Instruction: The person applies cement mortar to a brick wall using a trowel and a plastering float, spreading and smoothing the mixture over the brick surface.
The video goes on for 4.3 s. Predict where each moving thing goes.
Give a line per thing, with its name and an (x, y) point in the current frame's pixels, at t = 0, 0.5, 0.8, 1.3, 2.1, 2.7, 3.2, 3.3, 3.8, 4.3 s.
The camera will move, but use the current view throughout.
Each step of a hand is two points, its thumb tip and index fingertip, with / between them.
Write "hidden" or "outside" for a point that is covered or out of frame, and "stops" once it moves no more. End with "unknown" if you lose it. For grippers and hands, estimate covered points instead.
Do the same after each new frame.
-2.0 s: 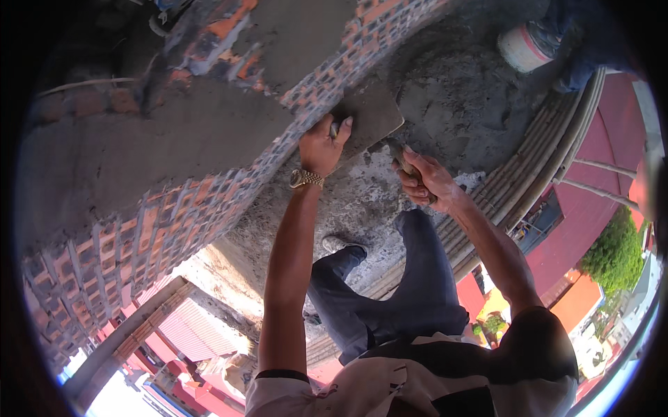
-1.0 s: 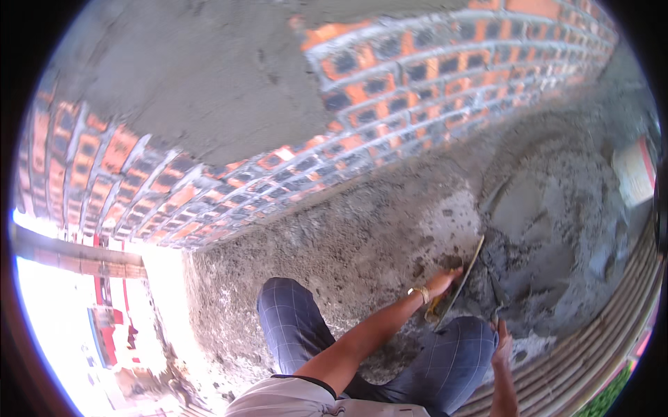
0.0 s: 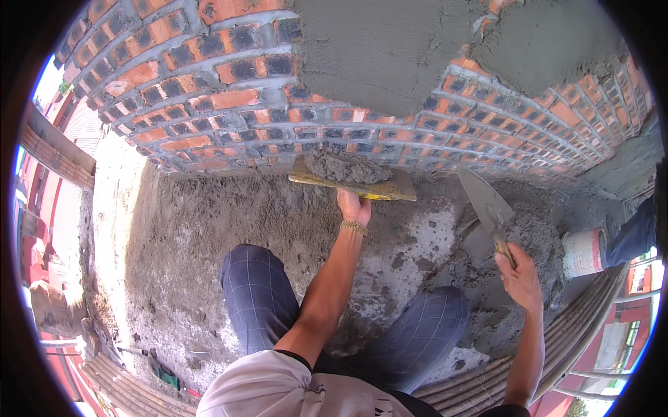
rectangular plastering float with yellow-green handle: (353, 186) (373, 120) (404, 86) (473, 15) (474, 278) (446, 346) (443, 304) (463, 295) (511, 311) (438, 316)
pointed steel trowel: (488, 208) (469, 304) (460, 311) (434, 325) (506, 284) (472, 248) (469, 257) (496, 239) (512, 251) (453, 274)
left hand: (343, 174)/(347, 165) (359, 119)/(368, 121) (393, 80)/(402, 89) (459, 0)/(476, 22) (489, 261)/(477, 268) (458, 260)/(438, 255) (460, 260)/(440, 252) (484, 248)/(463, 243) (501, 259)/(491, 248) (444, 281)/(428, 271)
right hand: (497, 256)/(501, 259) (471, 336)/(468, 344) (460, 332)/(455, 338) (427, 334)/(426, 327) (489, 301)/(483, 294) (454, 354)/(443, 354) (434, 317)/(441, 312) (451, 304)/(457, 302) (502, 305)/(496, 310) (436, 326)/(440, 330)

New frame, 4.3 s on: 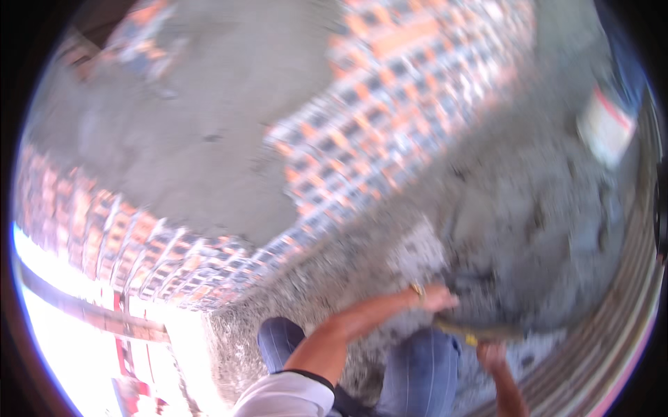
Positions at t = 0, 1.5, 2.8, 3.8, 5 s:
rectangular plastering float with yellow-green handle: (478, 332) (161, 62) (408, 169) (557, 334) (404, 200)
pointed steel trowel: (470, 284) (121, 159) (203, 228) (534, 268) (273, 213)
left hand: (458, 298)/(442, 294) (127, 187)/(141, 199) (201, 262)/(207, 265) (516, 276)/(500, 266) (264, 247)/(262, 245)
right hand: (479, 343)/(486, 346) (166, 77)/(181, 43) (418, 170)/(426, 196) (539, 331)/(537, 341) (404, 219)/(399, 205)

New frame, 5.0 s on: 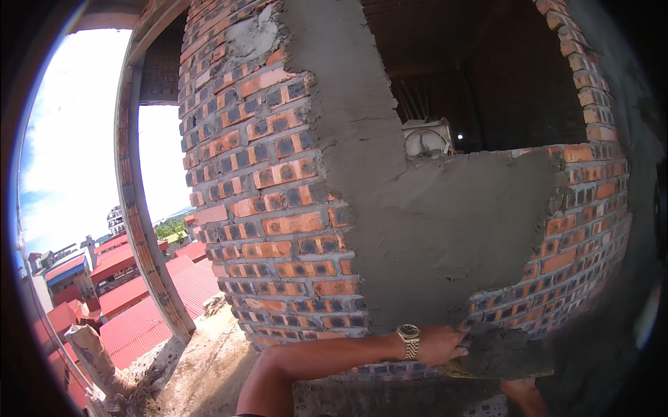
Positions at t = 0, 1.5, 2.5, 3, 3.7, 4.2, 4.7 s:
rectangular plastering float with yellow-green handle: (499, 365) (264, 30) outside (283, 114) (286, 163) hidden hidden
pointed steel trowel: (482, 334) (211, 62) (218, 38) (246, 16) (240, 256) (470, 415) outside
left hand: (468, 351)/(448, 350) (201, 77)/(194, 84) (206, 42)/(207, 56) (231, 24)/(225, 35) (237, 242)/(215, 271) outside outside
right hand: (493, 377)/(492, 368) (262, 31)/(276, 25) outside (276, 115)/(278, 129) (267, 155)/(270, 215) unknown

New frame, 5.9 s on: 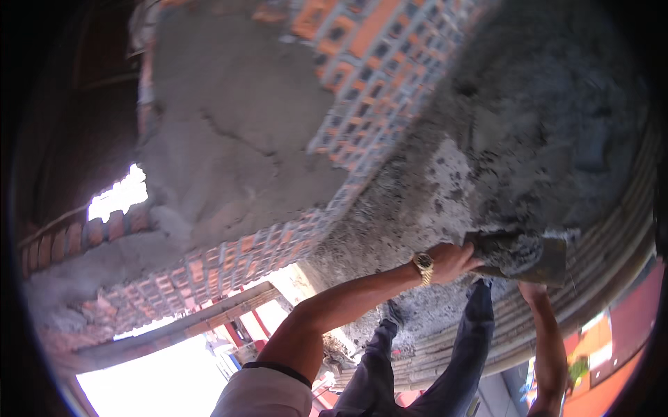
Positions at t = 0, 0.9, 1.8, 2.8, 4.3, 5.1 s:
rectangular plastering float with yellow-green handle: (517, 259) (110, 285) (68, 299) hidden (291, 316) (586, 252)
pointed steel trowel: (495, 248) (150, 326) (107, 308) (57, 340) (104, 241) (511, 145)
left hand: (477, 264)/(460, 259) (165, 345)/(176, 341) (115, 319)/(121, 314) (58, 338)/(64, 331) (120, 273)/(147, 283) (498, 174)/(483, 166)
right hand: (515, 270)/(515, 257) (124, 298)/(112, 289) (70, 305)/(61, 296) unknown

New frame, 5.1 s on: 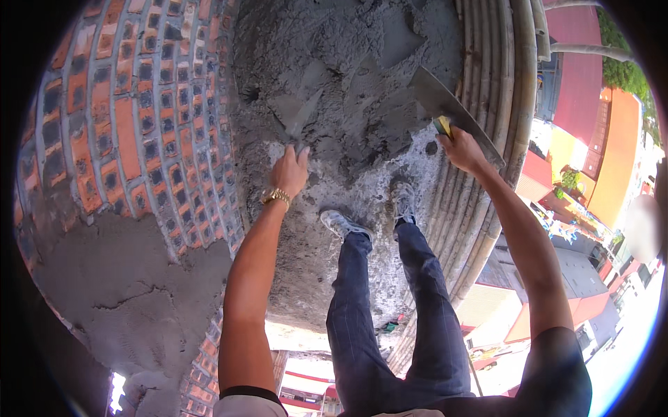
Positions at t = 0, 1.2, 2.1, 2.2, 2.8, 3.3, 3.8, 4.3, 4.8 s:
rectangular plastering float with yellow-green handle: (455, 117) (398, 162) hidden hidden hidden hidden hidden hidden hidden
pointed steel trowel: (296, 115) (361, 149) hidden hidden hidden hidden hidden hidden hidden
left hand: (305, 149)/(293, 154) (360, 164)/(350, 171) unknown
right hand: (440, 136)/(449, 141) (403, 164)/(396, 157) unknown

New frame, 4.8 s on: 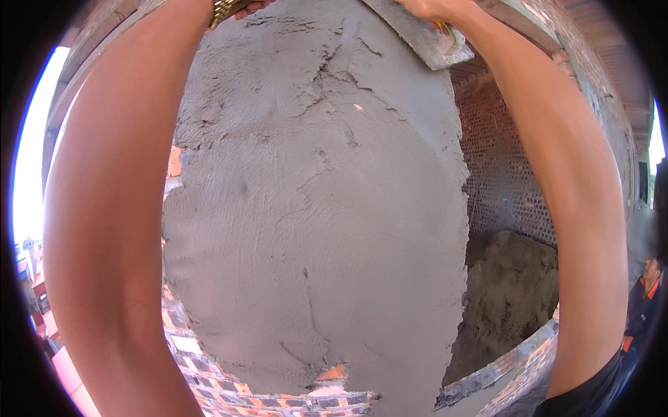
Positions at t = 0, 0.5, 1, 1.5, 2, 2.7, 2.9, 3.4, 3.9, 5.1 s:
rectangular plastering float with yellow-green handle: (423, 29) (367, 192) (368, 66) (333, 81) (242, 154) outside outside hidden hidden hidden
pointed steel trowel: hidden (99, 156) (141, 357) (152, 416) (183, 409) outside outside (265, 339) (271, 271) outside
left hand: outside/(260, 5) (93, 204)/(116, 239) outside outside outside outside outside (260, 355)/(297, 358) (274, 271)/(310, 275) outside
right hand: (396, 7)/(422, 13) (379, 205)/(409, 187) (367, 17)/(402, 28) (301, 31)/(318, 56) (231, 150)/(268, 152) outside outside unknown

